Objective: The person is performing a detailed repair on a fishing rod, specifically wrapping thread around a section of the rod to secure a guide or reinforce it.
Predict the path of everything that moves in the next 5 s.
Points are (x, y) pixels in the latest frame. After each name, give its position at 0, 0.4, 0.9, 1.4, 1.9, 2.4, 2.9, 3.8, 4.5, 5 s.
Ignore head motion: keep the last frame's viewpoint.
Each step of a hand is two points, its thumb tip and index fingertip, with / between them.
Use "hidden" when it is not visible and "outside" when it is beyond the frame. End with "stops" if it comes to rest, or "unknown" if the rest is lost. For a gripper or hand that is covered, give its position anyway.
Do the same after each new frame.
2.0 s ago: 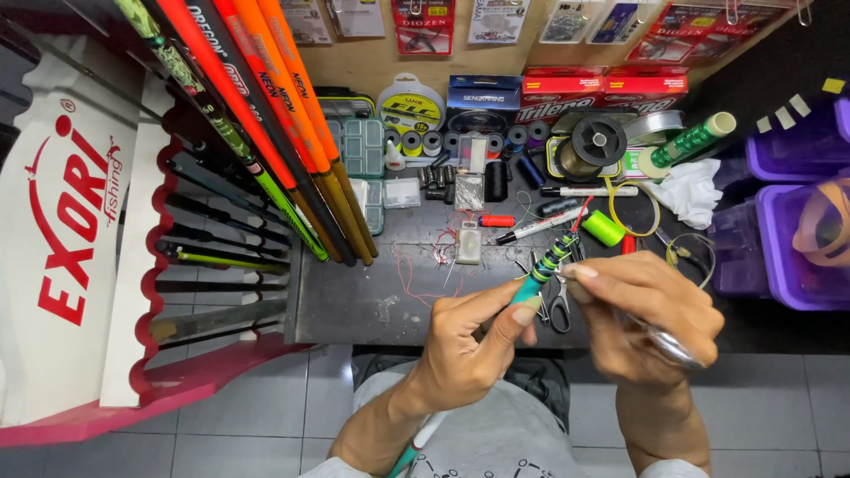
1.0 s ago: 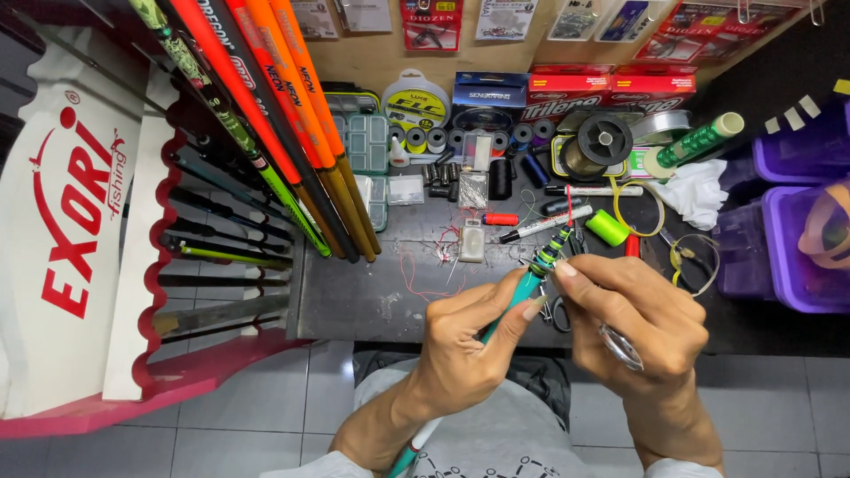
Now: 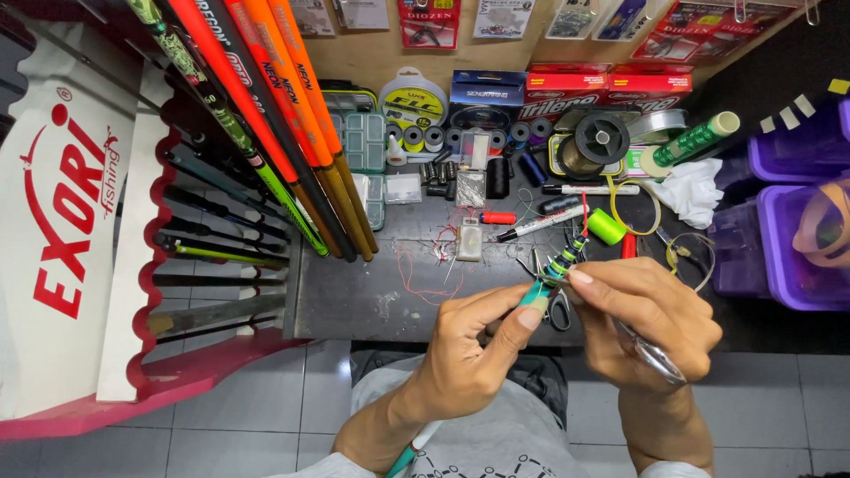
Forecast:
teal and white telescopic fishing rod: (515, 316) (512, 313) (505, 314) (498, 311) (492, 313) (493, 313) (496, 311) (497, 311) (503, 314) (511, 322)
small silver scissors: (639, 345) (676, 342) (628, 335) (593, 332) (618, 327) (608, 326) (631, 334) (624, 333) (642, 344) (645, 351)
left hand: (532, 312)/(551, 296) (526, 309)/(554, 295) (532, 312)/(538, 287) (526, 304)/(516, 264) (514, 308)/(521, 284) (523, 310)/(516, 278) (525, 309)/(517, 279) (519, 310)/(525, 280) (515, 314)/(532, 288) (519, 315)/(547, 311)
right hand: (569, 279)/(578, 282) (592, 284)/(616, 284) (561, 280)/(573, 277) (562, 278)/(546, 270) (549, 279)/(558, 274) (552, 281)/(550, 274) (561, 274)/(567, 274) (559, 283)/(565, 278) (564, 290)/(579, 289) (572, 288)/(584, 288)

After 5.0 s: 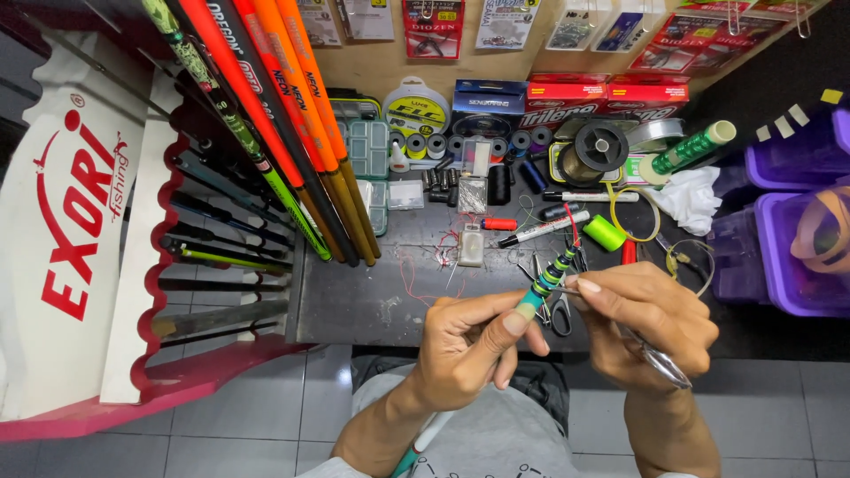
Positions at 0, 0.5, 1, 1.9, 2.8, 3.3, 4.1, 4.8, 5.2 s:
teal and white telescopic fishing rod: (513, 323) (484, 296) (514, 304) (517, 312) (518, 302) (518, 299) (518, 300) (480, 259) (480, 242)
small silver scissors: (644, 348) (613, 295) (600, 273) (597, 261) stops
large silver nail clipper: hidden (550, 292) (550, 292) hidden (585, 269) (577, 288) (569, 290) (589, 253) (605, 211)
left hand: (520, 315)/(548, 312) (499, 279)/(510, 284) (540, 290)/(526, 247) (523, 272)/(535, 270) (529, 294)/(538, 297) (529, 291)/(539, 299) (530, 293)/(541, 296) (525, 250)/(528, 239) (514, 232)/(487, 170)
right hand: (572, 289)/(584, 288) (609, 259)/(621, 264) (597, 272)/(612, 268) (538, 283)/(547, 286) (608, 297)/(595, 289) (576, 335)/(628, 319) (565, 328)/(613, 317) (587, 297)/(654, 268) (628, 257)/(703, 230)

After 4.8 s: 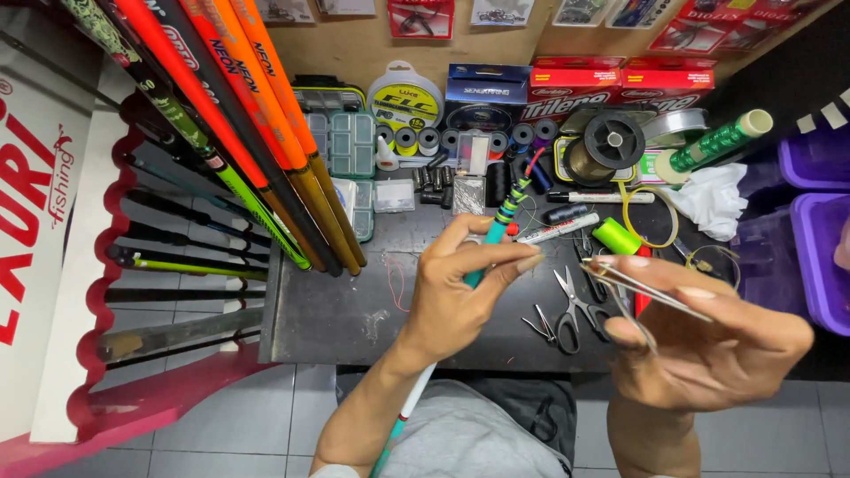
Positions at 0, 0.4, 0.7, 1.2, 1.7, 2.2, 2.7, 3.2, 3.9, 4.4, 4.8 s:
teal and white telescopic fishing rod: (474, 275) (474, 255) (488, 238) (520, 223) (520, 213) (519, 203) (517, 208) (515, 208) (514, 208) (515, 213) (512, 190)
large silver nail clipper: (637, 292) (691, 243) (684, 207) (660, 191) (643, 192) (611, 176) (605, 179) (600, 179) (601, 182) (604, 185) (608, 143)
left hand: (529, 264)/(532, 250) (515, 243)/(481, 167) (519, 221)/(515, 201) (540, 202)/(562, 171) (541, 197)/(559, 163) (535, 188)/(553, 157) (539, 196)/(552, 158) (538, 195)/(550, 156) (537, 195)/(552, 155) (541, 197)/(552, 158) (540, 158)/(548, 129)
right hand: (610, 328)/(701, 294) (671, 283)/(777, 246) (671, 246)/(763, 193) (652, 240)/(734, 174) (634, 238)/(719, 187) (587, 235)/(667, 195) (578, 234)/(661, 193) (572, 229)/(647, 194) (571, 225)/(647, 195) (578, 226)/(650, 196) (575, 179)/(641, 147)

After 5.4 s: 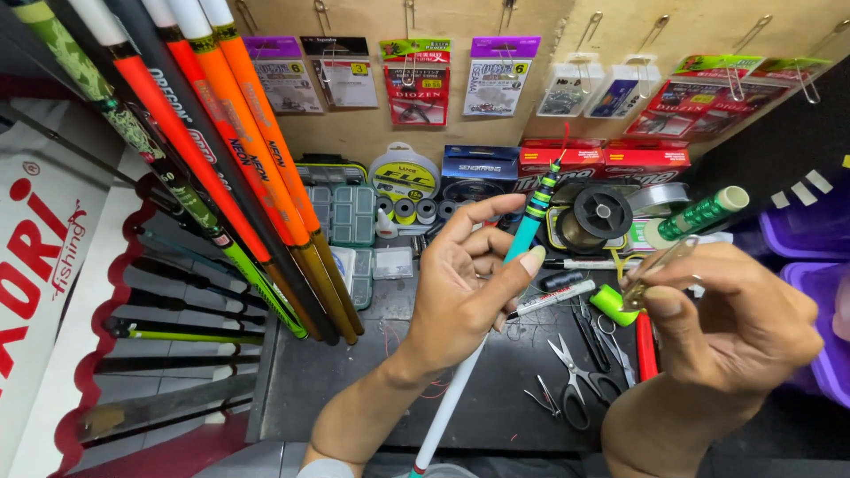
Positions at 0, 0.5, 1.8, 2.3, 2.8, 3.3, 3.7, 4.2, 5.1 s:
teal and white telescopic fishing rod: (506, 272) (506, 284) (500, 422) (523, 409) (519, 405) (520, 401) (506, 386) (499, 366) (492, 333)
large silver nail clipper: (655, 272) (629, 291) hidden hidden hidden hidden (557, 343) stops
left hand: (537, 256)/(524, 203) (538, 271)/(528, 213) (514, 388)/(530, 418) (524, 404)/(546, 387) (532, 387)/(550, 386) (551, 399)/(539, 380) (541, 381)/(528, 328) (531, 360)/(503, 304) (520, 329)/(516, 283)
right hand: (651, 285)/(654, 277) (612, 302)/(623, 304) (553, 385)/(514, 356) (566, 385)/(530, 345) (568, 373)/(532, 336) (568, 374)/(534, 339) (596, 367)/(597, 304) (611, 372)/(667, 304) (567, 265)/(537, 252)

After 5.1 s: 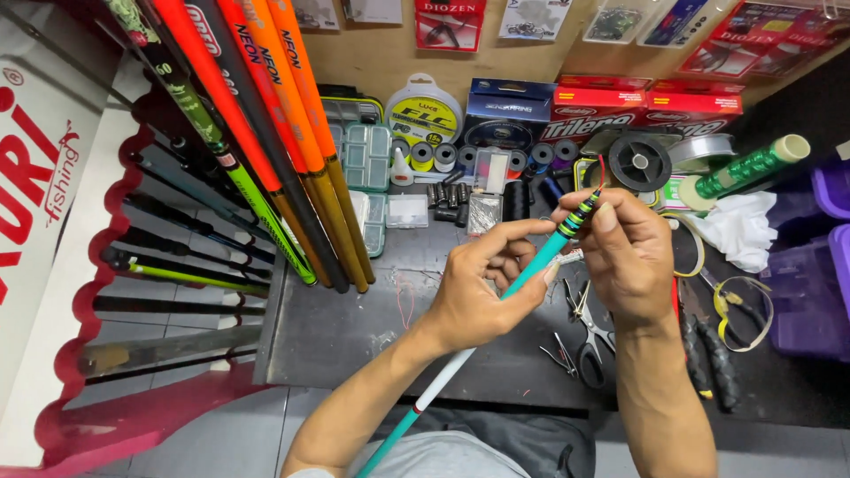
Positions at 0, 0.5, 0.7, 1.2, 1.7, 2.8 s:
teal and white telescopic fishing rod: (519, 280) (508, 270) (500, 276) (503, 285) (500, 273) (498, 273)
left hand: (552, 275)/(551, 225) (530, 259)/(548, 201) (519, 266)/(538, 209) (525, 279)/(546, 226) (528, 262)/(525, 199) (525, 258)/(530, 219)
right hand: (608, 209)/(574, 196) (593, 189)/(562, 183) (574, 202)/(555, 194) (575, 214)/(556, 217) (598, 185)/(562, 192) (579, 188)/(553, 185)

